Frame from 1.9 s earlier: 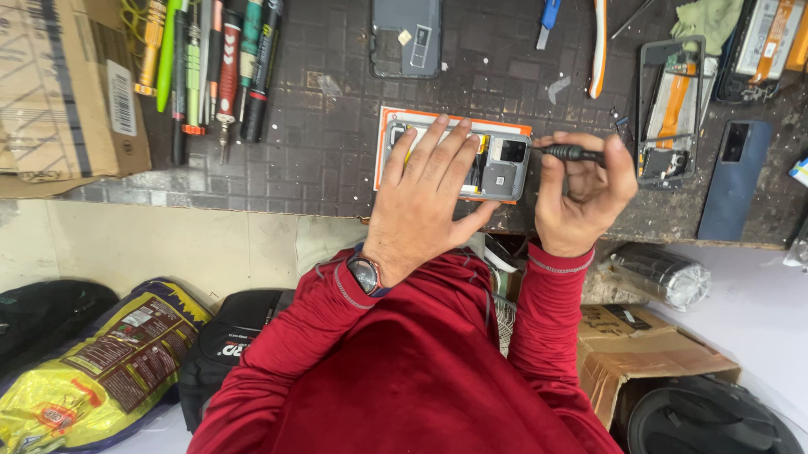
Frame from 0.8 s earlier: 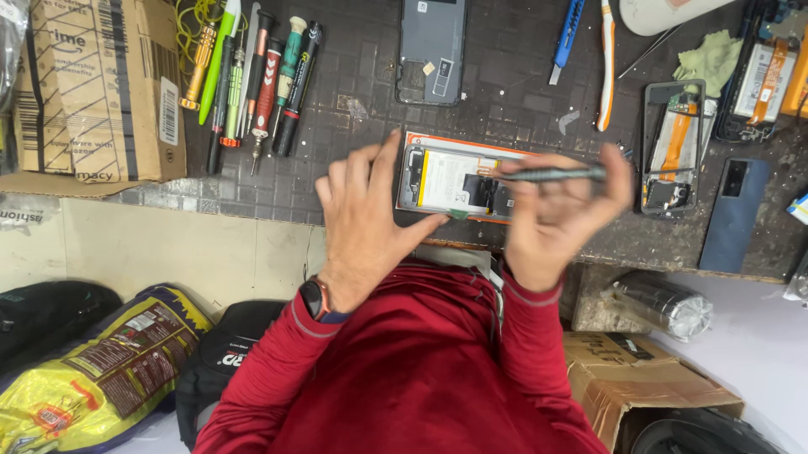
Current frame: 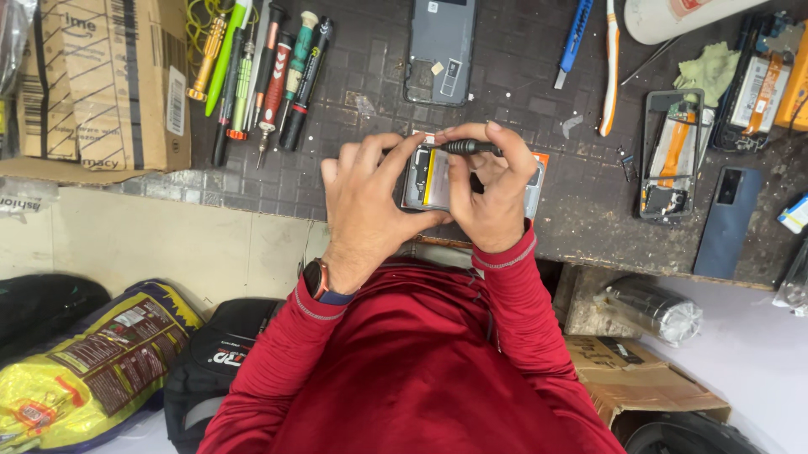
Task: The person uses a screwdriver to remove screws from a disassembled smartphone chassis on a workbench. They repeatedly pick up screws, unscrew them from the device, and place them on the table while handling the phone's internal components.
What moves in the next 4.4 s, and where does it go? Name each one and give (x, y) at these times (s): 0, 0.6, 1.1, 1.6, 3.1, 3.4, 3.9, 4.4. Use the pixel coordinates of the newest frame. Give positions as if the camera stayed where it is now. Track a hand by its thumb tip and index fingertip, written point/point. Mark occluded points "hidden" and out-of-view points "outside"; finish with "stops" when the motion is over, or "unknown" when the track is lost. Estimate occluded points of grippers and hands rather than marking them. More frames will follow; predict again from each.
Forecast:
dark green precision screwdriver: (465, 148) (436, 145) (453, 135) (454, 133) (440, 165) (431, 165) (437, 167) (432, 185)
right hand: (452, 157)/(490, 126) (437, 149)/(443, 121) (439, 144)/(473, 105) (441, 144)/(477, 97) (431, 172)/(460, 140) (435, 171)/(440, 138) (424, 172)/(455, 144) (430, 186)/(449, 165)

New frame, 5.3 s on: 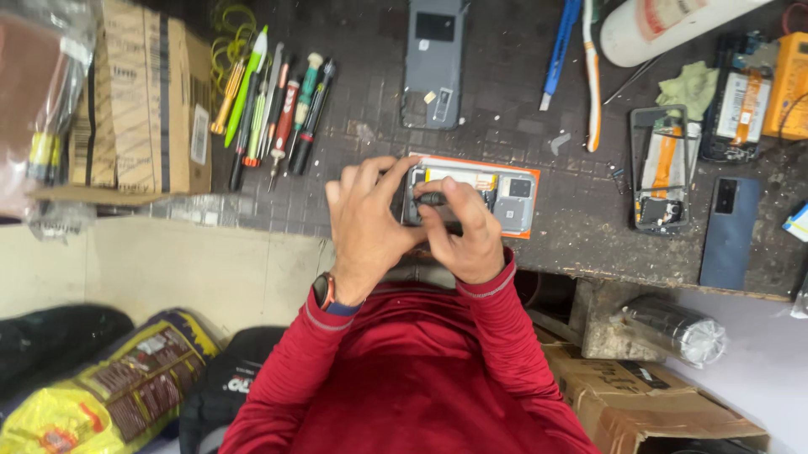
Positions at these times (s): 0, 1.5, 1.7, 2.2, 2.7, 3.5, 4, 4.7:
dark green precision screwdriver: (432, 198) (430, 206) (428, 207) (411, 215) (450, 210) (425, 226) stops
left hand: (430, 220)/(413, 157) (435, 223)/(414, 152) (433, 223)/(415, 154) (432, 219)/(411, 155) (443, 226)/(416, 153) (419, 217)/(413, 156) (406, 212)/(409, 156) (418, 224)/(409, 156)
right hand: (425, 204)/(450, 177) (432, 210)/(444, 191) (431, 209)/(440, 191) (427, 212)/(413, 199) (441, 220)/(479, 181) (421, 233)/(418, 220) (411, 234)/(400, 226) (416, 228)/(430, 216)

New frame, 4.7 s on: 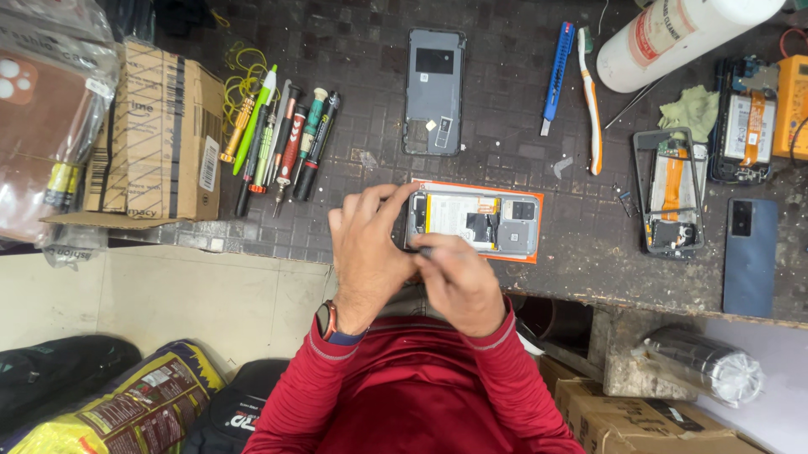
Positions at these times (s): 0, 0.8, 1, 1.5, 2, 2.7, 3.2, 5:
dark green precision screwdriver: (425, 252) (458, 246) (441, 251) (437, 257) (437, 255) (540, 287) (591, 272) hidden
left hand: (424, 251)/(413, 183) (441, 253)/(416, 184) (433, 253)/(414, 185) (428, 246)/(418, 183) (428, 248)/(417, 185) (451, 264)/(414, 186) (456, 263)/(465, 178) (472, 267)/(474, 179)
right hand: (421, 255)/(434, 242) (441, 254)/(483, 227) (433, 256)/(457, 243) (435, 264)/(423, 256) (428, 260)/(430, 255) (519, 277)/(596, 295) (586, 268)/(653, 272) unknown

